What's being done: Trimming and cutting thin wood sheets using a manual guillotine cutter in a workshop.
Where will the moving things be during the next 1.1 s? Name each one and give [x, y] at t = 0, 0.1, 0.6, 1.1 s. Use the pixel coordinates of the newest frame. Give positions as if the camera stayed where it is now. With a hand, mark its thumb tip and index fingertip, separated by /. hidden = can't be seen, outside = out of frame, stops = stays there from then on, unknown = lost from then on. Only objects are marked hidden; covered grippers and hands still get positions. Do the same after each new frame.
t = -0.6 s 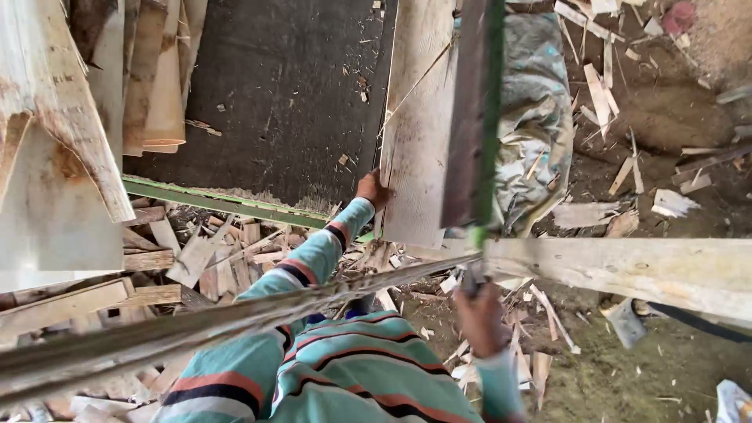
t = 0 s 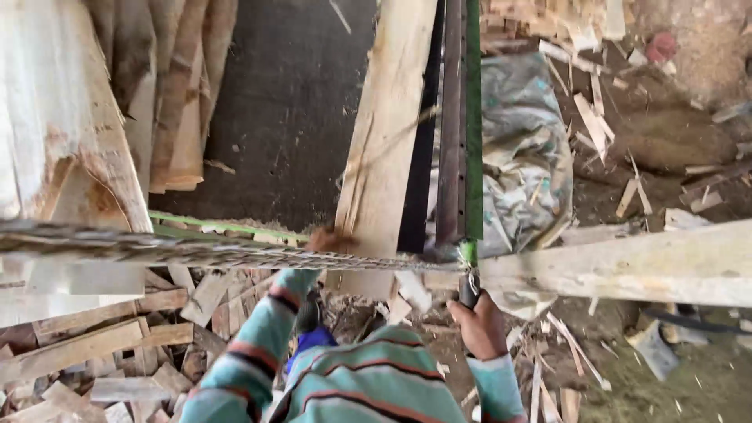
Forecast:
long thin wood veneer sheet: [385, 143] [386, 148] [386, 175] [370, 174]
left hand: [365, 237]/[364, 218] [362, 247]/[363, 229] [353, 297]/[351, 285] [337, 309]/[332, 297]
right hand: [453, 302]/[467, 300] [452, 303]/[467, 302] [375, 283]/[381, 253] [330, 239]/[341, 229]

